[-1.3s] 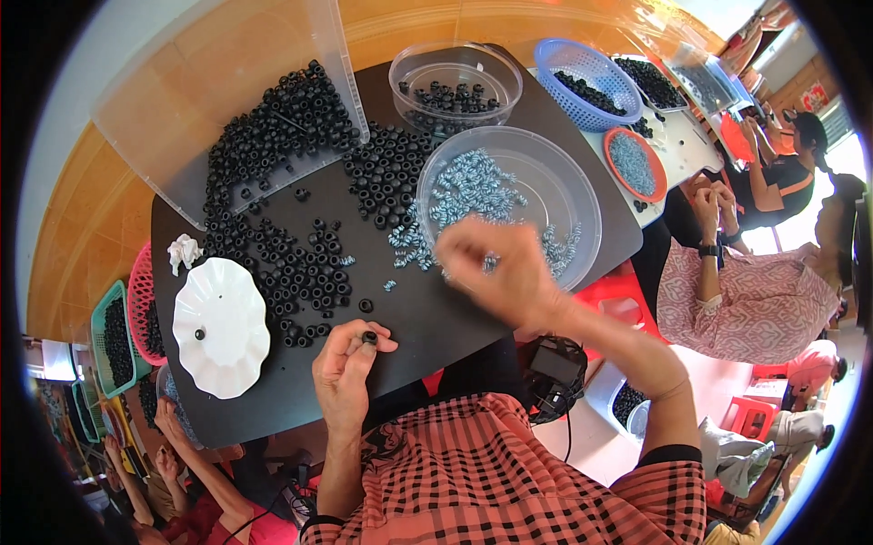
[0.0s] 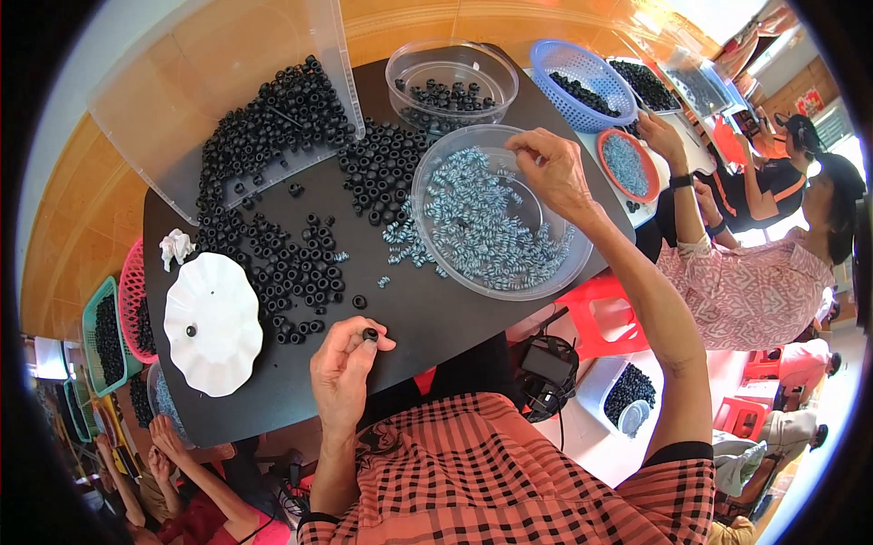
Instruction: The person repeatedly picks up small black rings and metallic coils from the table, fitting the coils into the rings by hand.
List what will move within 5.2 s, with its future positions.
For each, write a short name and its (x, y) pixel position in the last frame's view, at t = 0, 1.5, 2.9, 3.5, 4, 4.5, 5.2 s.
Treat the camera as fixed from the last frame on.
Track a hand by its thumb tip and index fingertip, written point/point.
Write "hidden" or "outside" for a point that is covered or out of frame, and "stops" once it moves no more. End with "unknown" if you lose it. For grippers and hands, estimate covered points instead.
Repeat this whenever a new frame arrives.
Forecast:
small black ring insert: hidden hidden hidden (338, 216) (352, 300) (363, 325) hidden
bluish metal coil: hidden (476, 166) (365, 324) hidden hidden hidden hidden
left hand: (368, 343)/(374, 329) (367, 343)/(374, 327) (362, 332)/(365, 316) (370, 344)/(374, 329) (354, 333)/(358, 318) stops
right hand: (523, 157)/(513, 148) (487, 174)/(479, 173) (372, 322)/(364, 317) (349, 216)/(335, 211) (359, 297)/(345, 289) (368, 319)/(356, 315) (368, 325)/(354, 316)

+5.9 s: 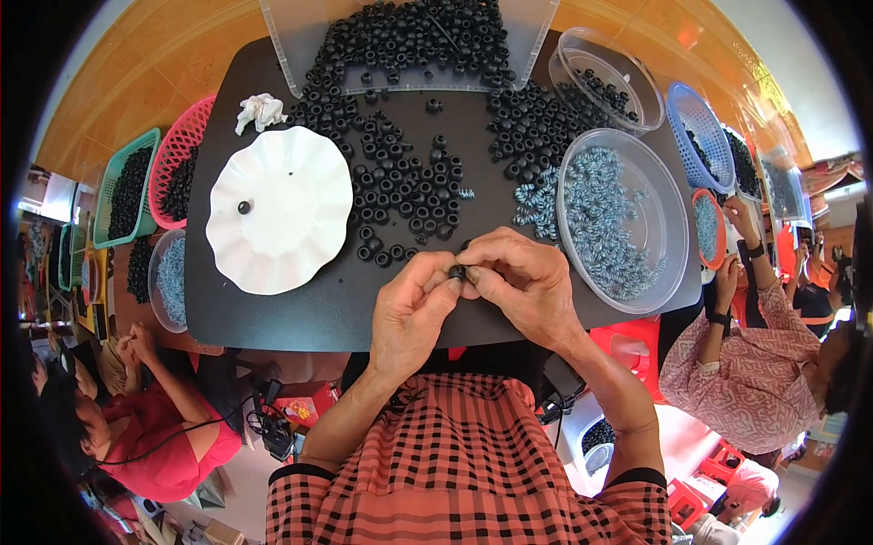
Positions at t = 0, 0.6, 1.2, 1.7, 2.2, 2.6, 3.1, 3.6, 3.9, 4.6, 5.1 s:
black plastic ring: (456, 272) (456, 272) (458, 272) (456, 269) (456, 268) (453, 271) (454, 266) (456, 274) (458, 269) (478, 280) hidden
left hand: (454, 282)/(462, 264) (455, 282)/(461, 264) (456, 281)/(462, 265) (454, 280)/(461, 259) (448, 275)/(464, 257) (442, 274)/(461, 258) (441, 272)/(462, 257) (445, 270)/(463, 259) (441, 267)/(463, 261) (433, 275)/(451, 272) (436, 283)/(452, 282)
right hand: (475, 275)/(461, 262) (471, 279)/(466, 264) (475, 273)/(462, 259) (470, 280)/(458, 256) (463, 282)/(454, 252) (459, 281)/(451, 257) (455, 280)/(452, 240) (455, 280)/(449, 251) (458, 274)/(454, 246) (473, 284)/(477, 269) (620, 73)/(624, 69)

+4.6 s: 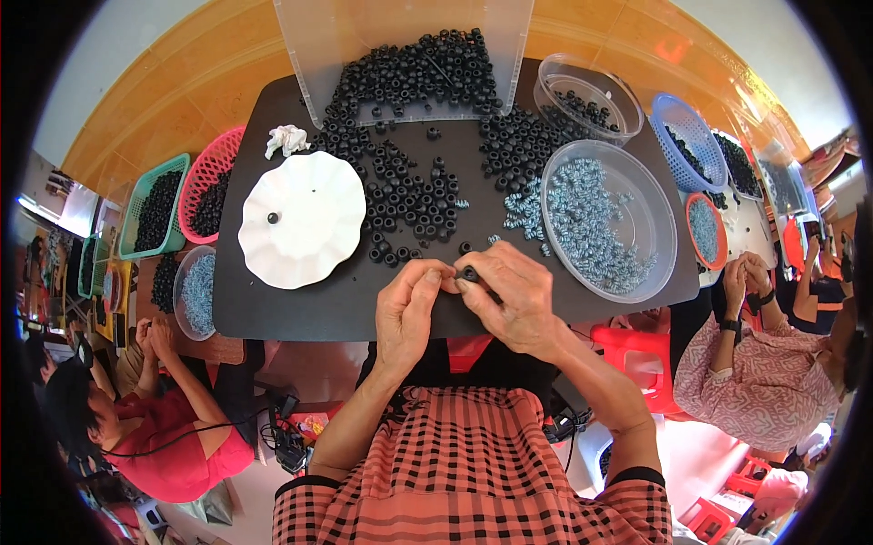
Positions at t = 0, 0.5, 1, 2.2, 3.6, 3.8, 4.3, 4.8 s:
black plastic ring: hidden hidden hidden (436, 232) (423, 265) stops
left hand: (432, 273)/(449, 273) (435, 281)/(450, 282) (432, 282)/(445, 281) (426, 267)/(437, 258) (419, 271)/(427, 257) (418, 272)/(426, 259) stops
right hand: (466, 278)/(467, 262) (592, 89)/(596, 85) (479, 163)/(467, 157) (451, 235)/(433, 220) (639, 194)/(629, 183) (617, 199)/(607, 186) (624, 180)/(618, 171) (643, 247)/(643, 251)

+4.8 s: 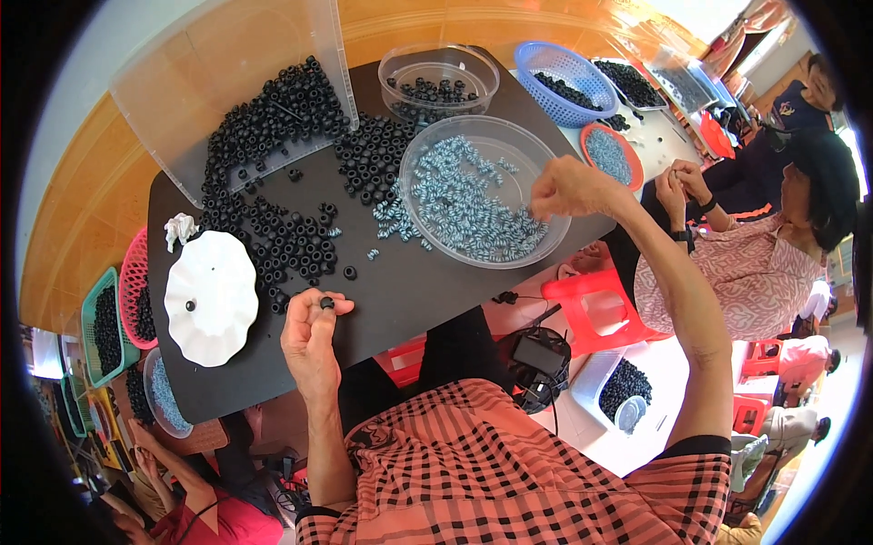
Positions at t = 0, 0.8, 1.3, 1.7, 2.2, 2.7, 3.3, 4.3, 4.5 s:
bluish metal coil: hidden hidden hidden hidden hidden hidden (504, 159) (344, 294) (345, 298)
right hand: (542, 202)/(546, 205) (543, 167)/(536, 160) (533, 168)/(523, 163) (538, 172)/(525, 168) (537, 172)/(526, 169) (536, 175)/(528, 169) (514, 169)/(505, 156) (351, 297)/(344, 285) (352, 301)/(341, 288)

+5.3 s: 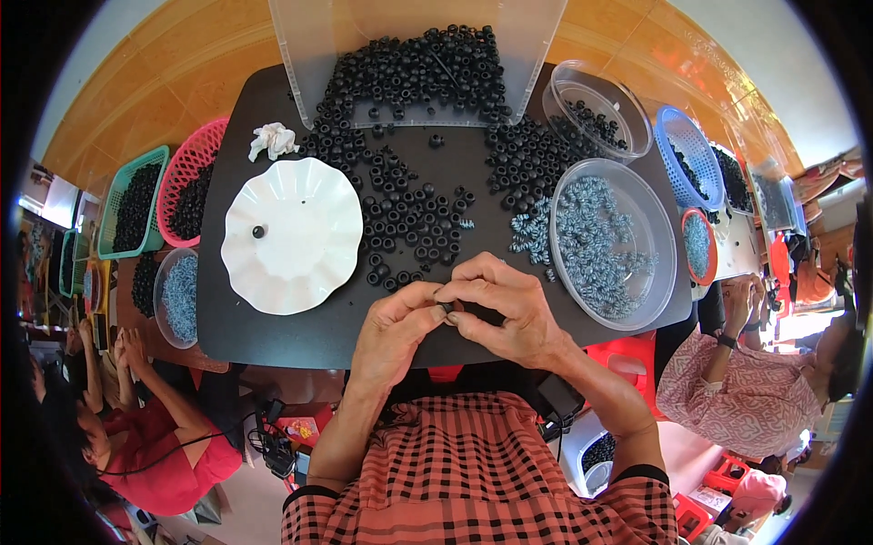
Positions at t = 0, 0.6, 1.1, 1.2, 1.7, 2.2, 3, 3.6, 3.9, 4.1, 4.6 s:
black plastic ring: (447, 309) (449, 299) (443, 293) (446, 295) (445, 295) (447, 291) (445, 298) (460, 290) (486, 279) (595, 124) hidden
small black ring insert: hidden (458, 184) (462, 282) (463, 291) (453, 296) hidden hidden hidden hidden hidden hidden
left hand: (435, 308)/(451, 291) (445, 303)/(453, 293) (441, 299)/(450, 288) (442, 300)/(451, 288) (442, 302)/(448, 287) (441, 300)/(455, 284) (436, 299)/(452, 288) (422, 289)/(446, 282) (418, 289)/(442, 283) (421, 293)/(442, 288) (428, 295)/(447, 291)
right hand: (459, 312)/(446, 290) (465, 189)/(461, 179) (468, 278)/(460, 273) (466, 294)/(458, 291) (464, 294)/(452, 286) (462, 298)/(448, 284) (451, 304)/(440, 285) (452, 296)/(450, 274) (483, 279)/(483, 265) (583, 137)/(588, 126) (486, 174)/(476, 157)

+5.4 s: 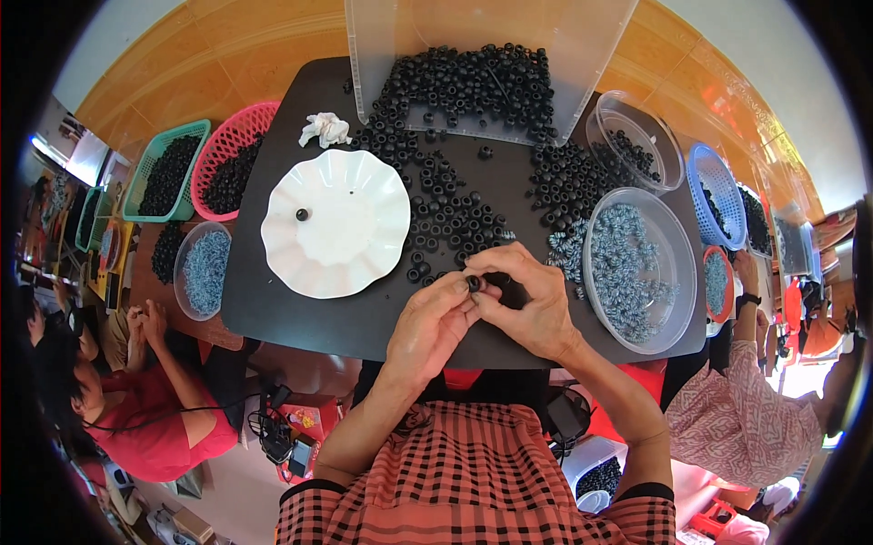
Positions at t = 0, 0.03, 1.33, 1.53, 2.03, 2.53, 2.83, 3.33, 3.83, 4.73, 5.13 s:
black plastic ring: (473, 283) (474, 284) (466, 296) (465, 296) (469, 299) (478, 294) (477, 298) (474, 299) (479, 302) (471, 294) (470, 292)
small black ring insert: hidden hidden hidden hidden hidden hidden hidden hidden hidden (515, 240) (492, 282)
bluish metal coil: hidden hidden hidden (651, 260) (656, 256) (487, 299) hidden hidden hidden hidden hidden
left hand: (456, 284)/(484, 277) (457, 285)/(484, 278) (455, 298)/(471, 293) (455, 299)/(470, 293) (459, 300)/(475, 296) (466, 297)/(482, 294) (472, 302)/(485, 295) (465, 301)/(477, 296) (472, 304)/(488, 302) (461, 296)/(478, 292) (461, 293)/(479, 288)
right hand: (483, 295)/(475, 261) (483, 297)/(476, 263) (664, 258)/(662, 246) (658, 271)/(654, 255) (658, 264)/(657, 249) (497, 299)/(493, 289) (496, 301)/(489, 288) (487, 301)/(484, 288) (544, 194)/(538, 187) (526, 246)/(519, 233) (495, 280)/(490, 275)

